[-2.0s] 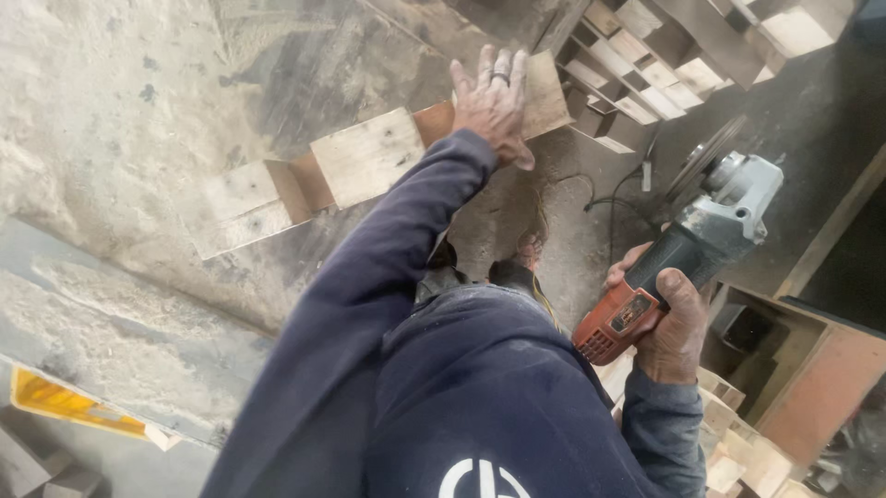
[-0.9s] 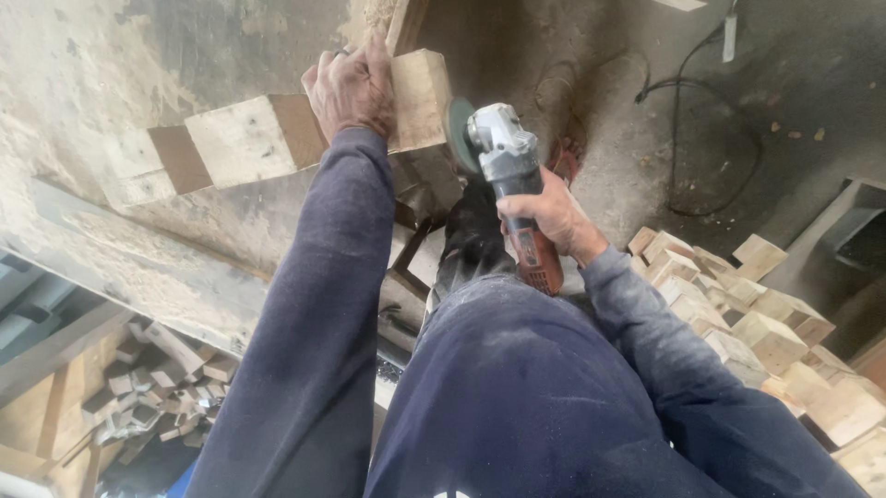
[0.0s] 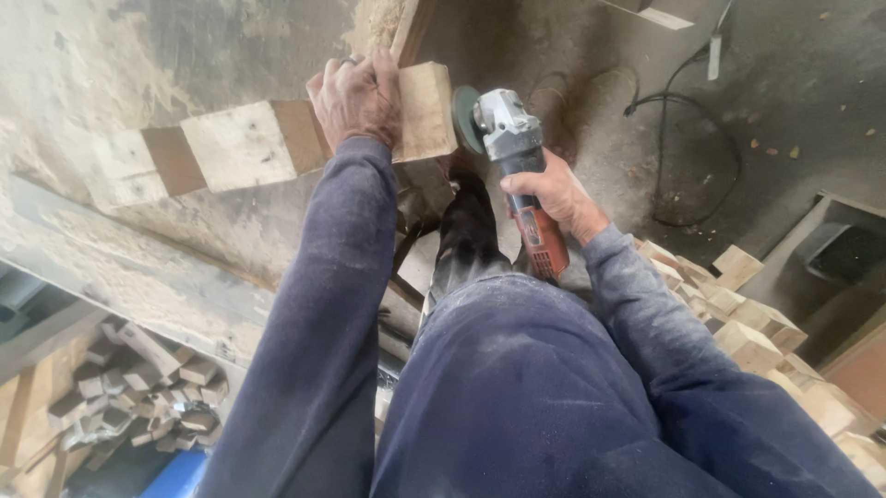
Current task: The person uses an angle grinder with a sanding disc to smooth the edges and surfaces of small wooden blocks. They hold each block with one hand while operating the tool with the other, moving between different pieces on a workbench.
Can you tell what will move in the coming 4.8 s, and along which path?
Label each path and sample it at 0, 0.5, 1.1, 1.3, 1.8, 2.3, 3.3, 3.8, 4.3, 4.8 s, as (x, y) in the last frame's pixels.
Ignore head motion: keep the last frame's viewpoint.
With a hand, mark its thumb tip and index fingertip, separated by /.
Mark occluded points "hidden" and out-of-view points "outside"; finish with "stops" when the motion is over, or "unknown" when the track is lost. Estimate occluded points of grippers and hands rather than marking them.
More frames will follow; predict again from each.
orange and silver angle grinder: (519, 174) (518, 148) (519, 152) (519, 156) (515, 160) (517, 154) (524, 209) (524, 182) (526, 178) (528, 192)
wooden pallet runner with three pale blocks: (249, 147) (253, 142) (251, 147) (254, 153) (250, 153) (247, 158) (249, 160) (244, 171) stops
left hand: (386, 40)/(390, 70) (388, 46)/(389, 84) (387, 53)/(391, 85) (388, 53)/(391, 89) (386, 59)/(387, 89) (380, 53)/(386, 87) (365, 50)/(374, 94) (361, 51)/(373, 93) (367, 57)/(379, 93) (366, 58)/(377, 93)
right hand: (507, 181)/(509, 166) (509, 159)/(510, 144) (509, 159)/(512, 148) (508, 159)/(511, 151) (506, 170)/(505, 158) (506, 165)/(509, 148) (515, 227)/(511, 204) (514, 198)/(513, 171) (516, 189)/(518, 176) (519, 197)/(518, 191)

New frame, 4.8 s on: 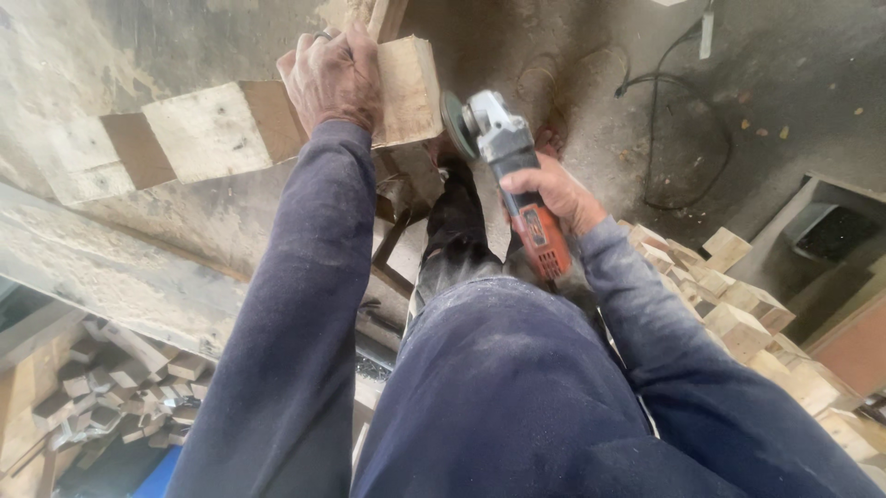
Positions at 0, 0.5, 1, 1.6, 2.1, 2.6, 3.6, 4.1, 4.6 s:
orange and silver angle grinder: (514, 174) (510, 171) (511, 184) (501, 195) (496, 134) (501, 158) (511, 186) (516, 207) (467, 199)
wooden pallet runner with three pale blocks: (217, 131) (214, 130) (218, 121) (215, 122) (207, 129) (202, 129) (134, 108) (145, 25) (153, 34)
left hand: (355, 18)/(363, 58) (353, 23)/(362, 56) (359, 19)/(364, 51) (357, 19)/(362, 66) (350, 20)/(354, 62) (349, 20)/(354, 50) (193, 99)/(46, 8) outside outside/(338, 12)
right hand: (506, 179)/(503, 172) (502, 173)/(498, 171) (501, 196)/(498, 182) (490, 208)/(491, 182) (487, 140)/(490, 133) (491, 163)/(491, 157) (505, 188)/(495, 185) (508, 206)/(499, 194) (455, 210)/(455, 182)

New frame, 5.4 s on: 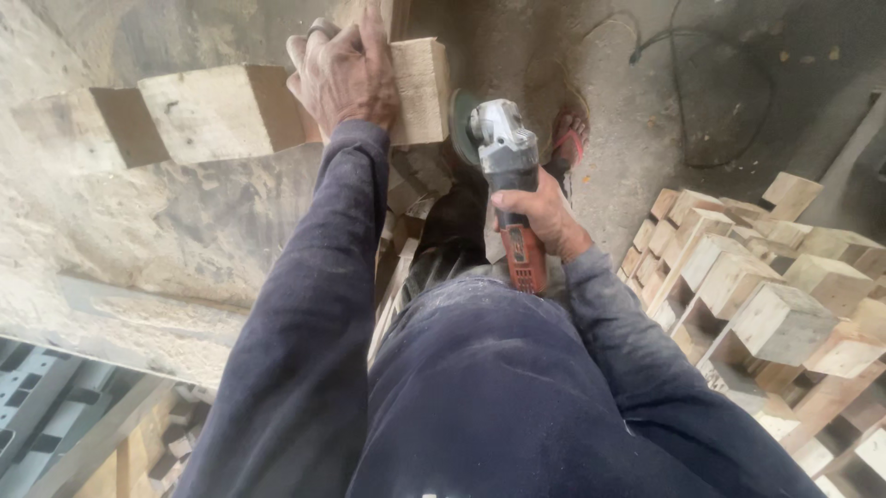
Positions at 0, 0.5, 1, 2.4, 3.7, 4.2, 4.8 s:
orange and silver angle grinder: (509, 187) (502, 185) (508, 156) (499, 166) (516, 141) (496, 220) (495, 224)
wooden pallet runner with three pale blocks: (217, 113) (210, 108) (212, 103) (196, 112) (190, 116) (193, 101) (209, 118)
left hand: (376, 4)/(381, 51) (372, 14)/(379, 61) (373, 17)/(381, 67) (350, 17)/(366, 69) (360, 9)/(380, 33) (370, 37)/(373, 69) (362, 33)/(372, 70)
right hand: (501, 201)/(500, 182) (494, 200)/(492, 178) (497, 169)/(494, 159) (486, 177)/(486, 159) (503, 140)/(501, 144) (485, 222)/(484, 206) (487, 228)/(486, 211)

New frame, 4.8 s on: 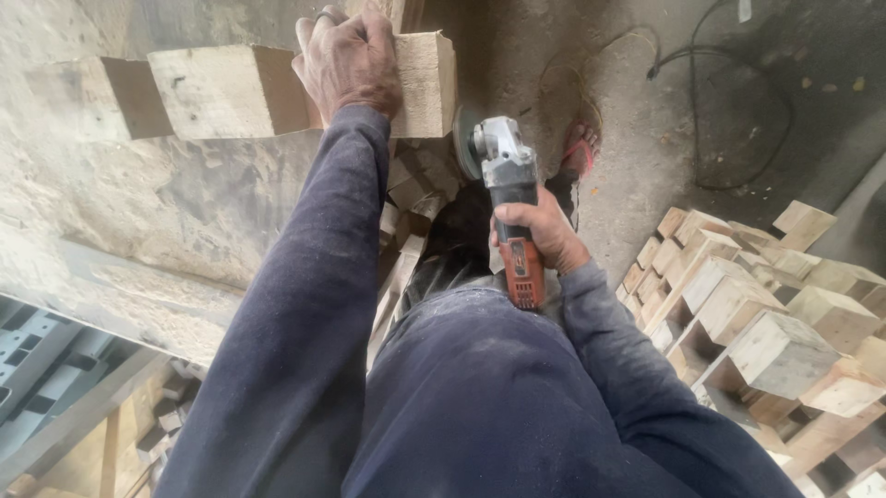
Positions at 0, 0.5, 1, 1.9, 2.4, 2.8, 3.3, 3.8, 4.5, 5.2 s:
orange and silver angle grinder: (511, 205) (512, 168) (515, 178) (509, 206) (507, 178) (501, 170) (550, 155) (523, 150) (446, 200) (394, 28)
wooden pallet runner with three pale blocks: (221, 93) (214, 99) (226, 112) (228, 113) (215, 115) (169, 105) outside (87, 317) (87, 317) (200, 247)
left hand: (376, 2)/(386, 45) outside/(373, 52) outside/(380, 52) (376, 6)/(382, 56) (360, 1)/(374, 46) (348, 6)/(352, 20) (319, 26)/outside (522, 289)/(479, 214) (442, 285)/(406, 239) (391, 166)/(362, 169)
right hand: (503, 209)/(501, 193) (501, 176)/(499, 169) (501, 181)/(503, 170) (498, 221)/(501, 198) (496, 188)/(499, 167) (487, 172)/(486, 167) (531, 160)/(528, 137) (495, 168)/(494, 108) (418, 235)/(429, 161) (392, 88)/(384, 7)

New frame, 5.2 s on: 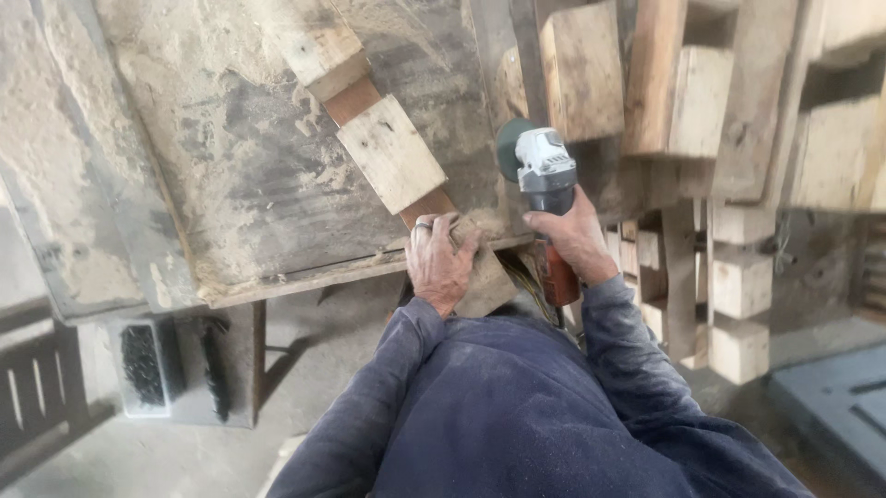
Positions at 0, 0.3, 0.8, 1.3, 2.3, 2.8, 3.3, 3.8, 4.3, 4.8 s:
orange and silver angle grinder: (550, 201) (551, 179) (564, 156) (571, 144) (588, 130) (617, 96) (621, 93) (618, 89) hidden hidden
wooden pallet runner with three pale blocks: (392, 152) (400, 158) (388, 155) (381, 148) (387, 149) (378, 162) (316, 255) (296, 232) (433, 265) (537, 494)
left hand: (480, 234)/(455, 216) (484, 233)/(464, 234) (477, 217)/(457, 223) (471, 205)/(454, 214) (461, 158)/(370, 154) (412, 140)/(330, 145) (273, 271)/(298, 222) (294, 254)/(303, 225) (433, 250)/(373, 224) (555, 493)/(512, 486)
right hand: (529, 215)/(545, 188) (539, 196)/(563, 163) (542, 190)/(568, 160) (543, 189)/(568, 161) (551, 185)/(578, 154) (553, 161)/(583, 126) (538, 180)/(566, 143) (544, 218)/(562, 161) (538, 340)/(512, 307) (642, 443)/(618, 422)

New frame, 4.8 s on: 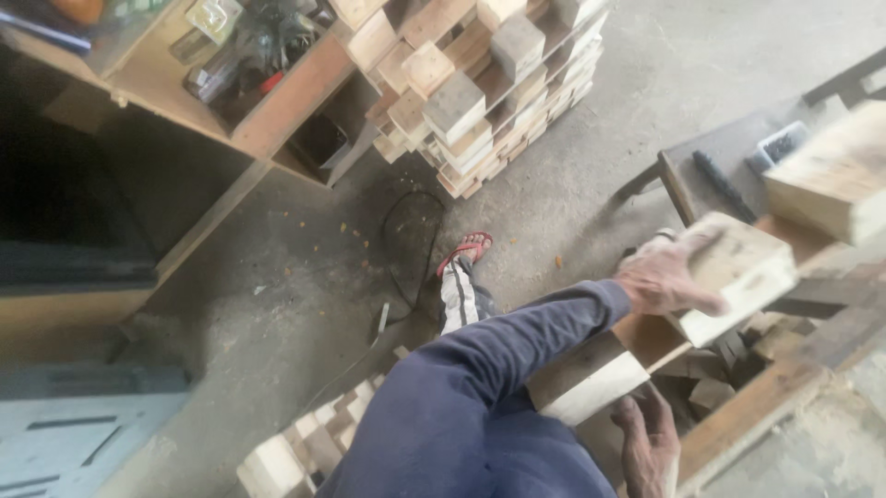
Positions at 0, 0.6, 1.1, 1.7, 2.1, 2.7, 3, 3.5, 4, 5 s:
wooden pallet runner with three pale blocks: (727, 284) outside outside outside outside hidden hidden hidden hidden hidden
left hand: (716, 313)/(713, 226) outside outside outside outside (680, 421)/(701, 428) (664, 497)/outside outside outside outside
right hand: (626, 403)/(642, 383) (523, 217)/(540, 213) (511, 120)/(528, 123) (521, 113)/(533, 119) (575, 151)/(586, 152) (683, 431)/(701, 427) outside outside outside outside

